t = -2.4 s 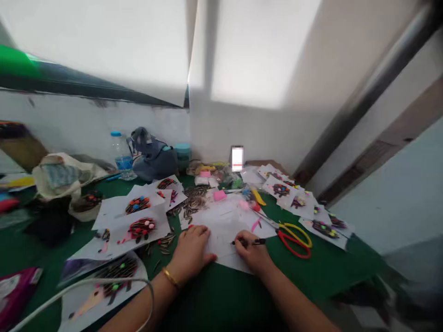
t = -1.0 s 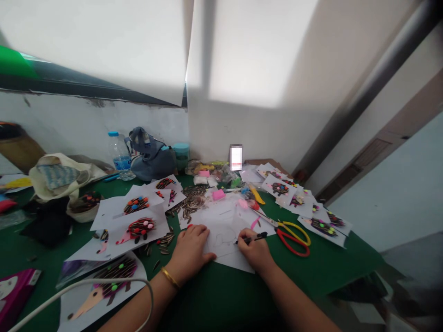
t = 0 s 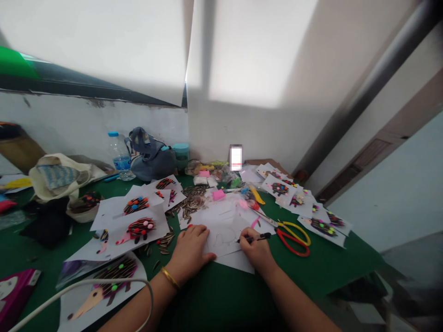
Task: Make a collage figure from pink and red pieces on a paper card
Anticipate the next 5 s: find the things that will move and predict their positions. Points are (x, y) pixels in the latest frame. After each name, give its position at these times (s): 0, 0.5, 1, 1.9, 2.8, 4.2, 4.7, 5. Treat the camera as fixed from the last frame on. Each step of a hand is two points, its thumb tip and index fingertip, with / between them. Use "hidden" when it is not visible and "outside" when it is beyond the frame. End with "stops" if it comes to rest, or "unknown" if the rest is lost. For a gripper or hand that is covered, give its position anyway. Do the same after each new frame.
black pen: (254, 238) (248, 242) (248, 242) (237, 238) (237, 243) stops
right hand: (242, 237)/(241, 241) (235, 241)/(234, 244) (236, 241)/(234, 244) (227, 236)/(224, 238) (226, 242)/(222, 243) stops

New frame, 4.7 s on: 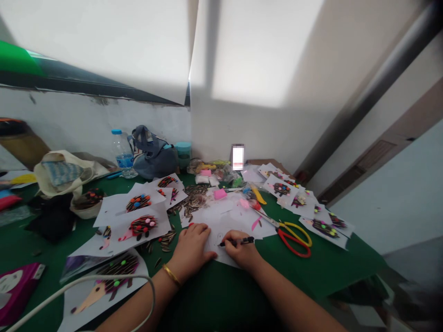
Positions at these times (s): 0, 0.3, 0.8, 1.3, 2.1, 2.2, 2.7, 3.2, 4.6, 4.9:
black pen: (237, 243) (239, 241) (241, 240) (254, 231) (239, 235) (241, 235) stops
right hand: (227, 241)/(222, 244) (229, 240)/(224, 242) (230, 238)/(225, 240) (244, 225)/(241, 220) (229, 233)/(226, 233) (230, 232)/(227, 232) (232, 230)/(229, 231) stops

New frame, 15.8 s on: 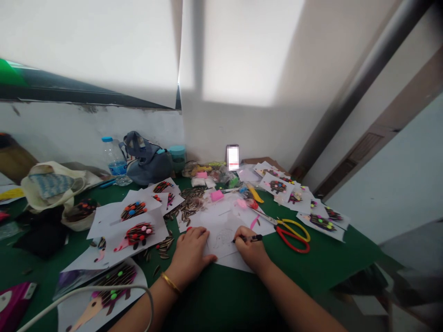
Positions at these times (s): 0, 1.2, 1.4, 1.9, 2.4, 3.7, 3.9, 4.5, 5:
black pen: (248, 239) (249, 236) (249, 236) (250, 238) (250, 235) (254, 231) (252, 233) (252, 227) (254, 217)
left hand: (213, 257)/(211, 234) (213, 257)/(211, 234) (213, 256)/(211, 234) (214, 257)/(211, 234) (213, 256)/(211, 234) (208, 251)/(208, 230) (206, 248)/(205, 226) (213, 253)/(211, 231) (214, 256)/(211, 234)
right hand: (240, 238)/(237, 242) (241, 233)/(238, 237) (241, 233)/(238, 237) (242, 235)/(239, 239) (242, 232)/(240, 236) (246, 224)/(243, 220) (251, 228)/(245, 218) (250, 228)/(247, 219) (250, 218)/(248, 210)

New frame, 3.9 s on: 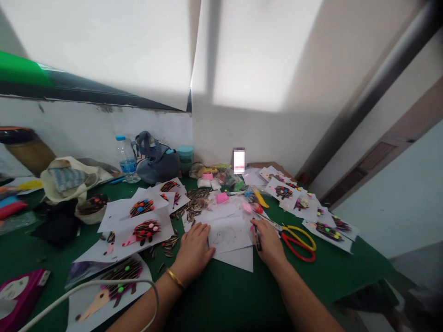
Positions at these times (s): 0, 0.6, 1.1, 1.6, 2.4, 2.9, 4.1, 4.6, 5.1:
black pen: (257, 237) (256, 231) (258, 221) (259, 225) (261, 232) stops
white paper card with pen sketch: (227, 234) (228, 234) (228, 233) (227, 234) (226, 218) stops
light pink clay in plastic wrap: (246, 207) (246, 207) (246, 207) (239, 208) (218, 235) (217, 237) stops
left hand: (210, 249)/(210, 227) (217, 254)/(216, 232) (218, 257)/(216, 236) (214, 240)/(215, 227) (211, 232)/(210, 231) (215, 238)/(217, 236) (215, 235)/(214, 239) (216, 237)/(216, 238) (217, 240)/(217, 240)
right hand: (255, 232)/(250, 222) (255, 232)/(252, 223) (255, 222)/(253, 214) (240, 212)/(238, 206) (218, 243)/(216, 231) (220, 239)/(215, 240) (216, 240)/(217, 237) (219, 237)/(218, 242) (218, 240)/(217, 242)

